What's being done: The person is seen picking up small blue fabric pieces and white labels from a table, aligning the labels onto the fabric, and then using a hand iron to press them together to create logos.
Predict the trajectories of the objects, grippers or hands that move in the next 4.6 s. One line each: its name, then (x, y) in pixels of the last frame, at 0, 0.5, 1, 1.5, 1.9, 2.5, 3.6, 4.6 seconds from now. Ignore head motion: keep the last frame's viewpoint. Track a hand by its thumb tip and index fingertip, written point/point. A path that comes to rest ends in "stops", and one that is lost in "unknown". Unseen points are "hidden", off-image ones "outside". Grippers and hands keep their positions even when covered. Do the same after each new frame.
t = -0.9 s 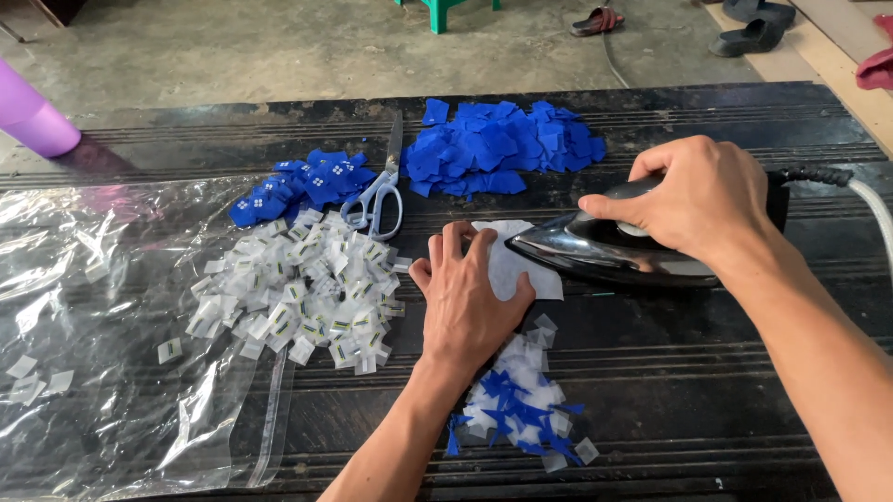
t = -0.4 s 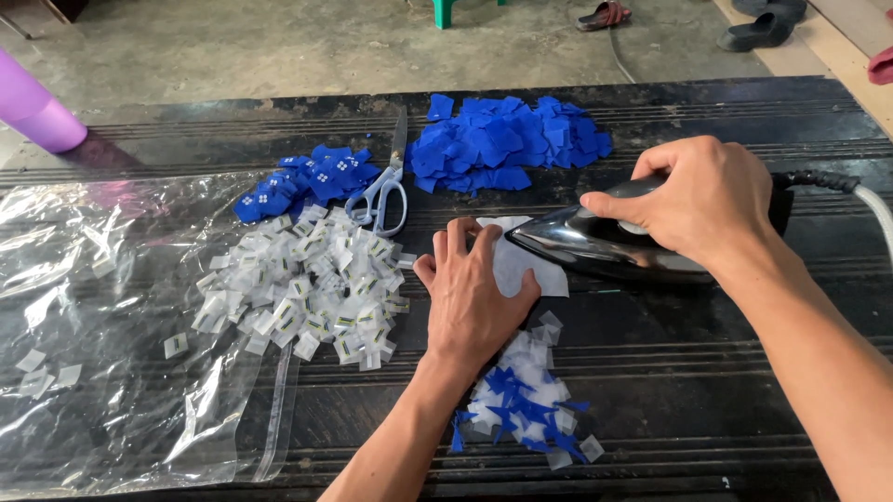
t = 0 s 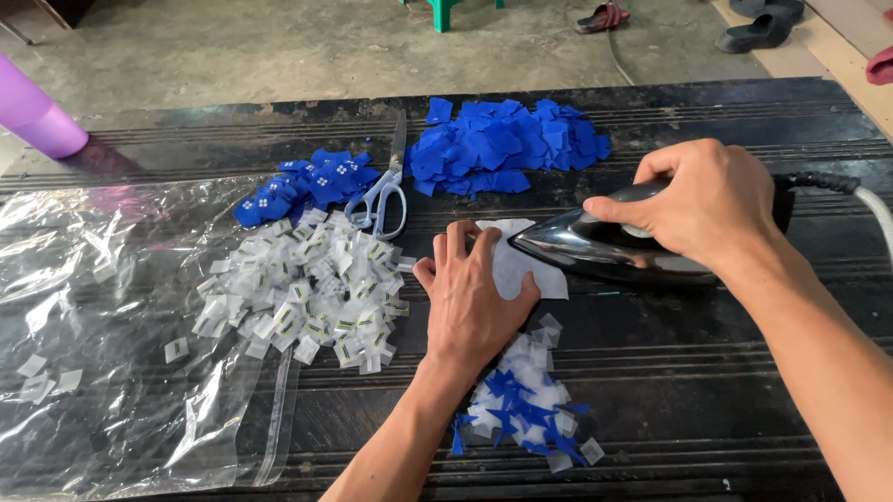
black and chrome clothes iron: (653, 238) (645, 192) (654, 125) (660, 127) (650, 135) stops
white pressing paper sheet: (522, 261) (522, 261) (522, 261) (522, 261) (527, 261) (515, 239) (467, 213) (444, 220)
left hand: (530, 277)/(501, 241) (531, 279)/(499, 242) (531, 277)/(501, 244) (530, 277)/(501, 239) (508, 306)/(525, 252) (505, 271)/(506, 255) (448, 246)/(456, 215) (477, 248)/(449, 233)
right hand: (581, 200)/(648, 211) (624, 139)/(654, 164) (731, 93)/(702, 130) (734, 115)/(702, 139) (756, 180)/(751, 183) (581, 235)/(585, 227) (536, 255)/(518, 249) (535, 258)/(518, 249)

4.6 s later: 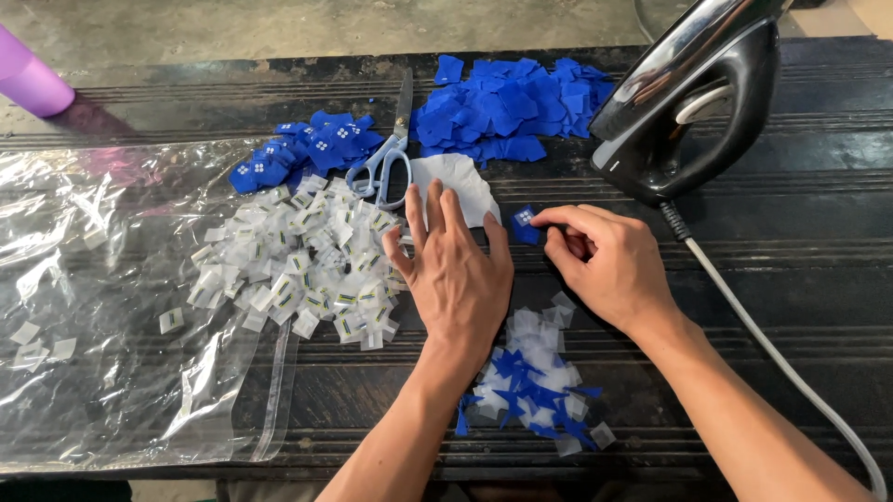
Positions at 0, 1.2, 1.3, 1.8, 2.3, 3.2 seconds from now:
left hand: (488, 221)/(459, 204) (521, 234)/(514, 227) (518, 231)/(516, 226) (530, 234)/(532, 208) (526, 234)/(524, 185) (524, 234)/(521, 196)
right hand: (551, 233)/(534, 222) (537, 234)/(533, 211) (536, 234)/(532, 209) (537, 222)/(532, 197) (538, 233)/(549, 206) (538, 235)/(538, 224)

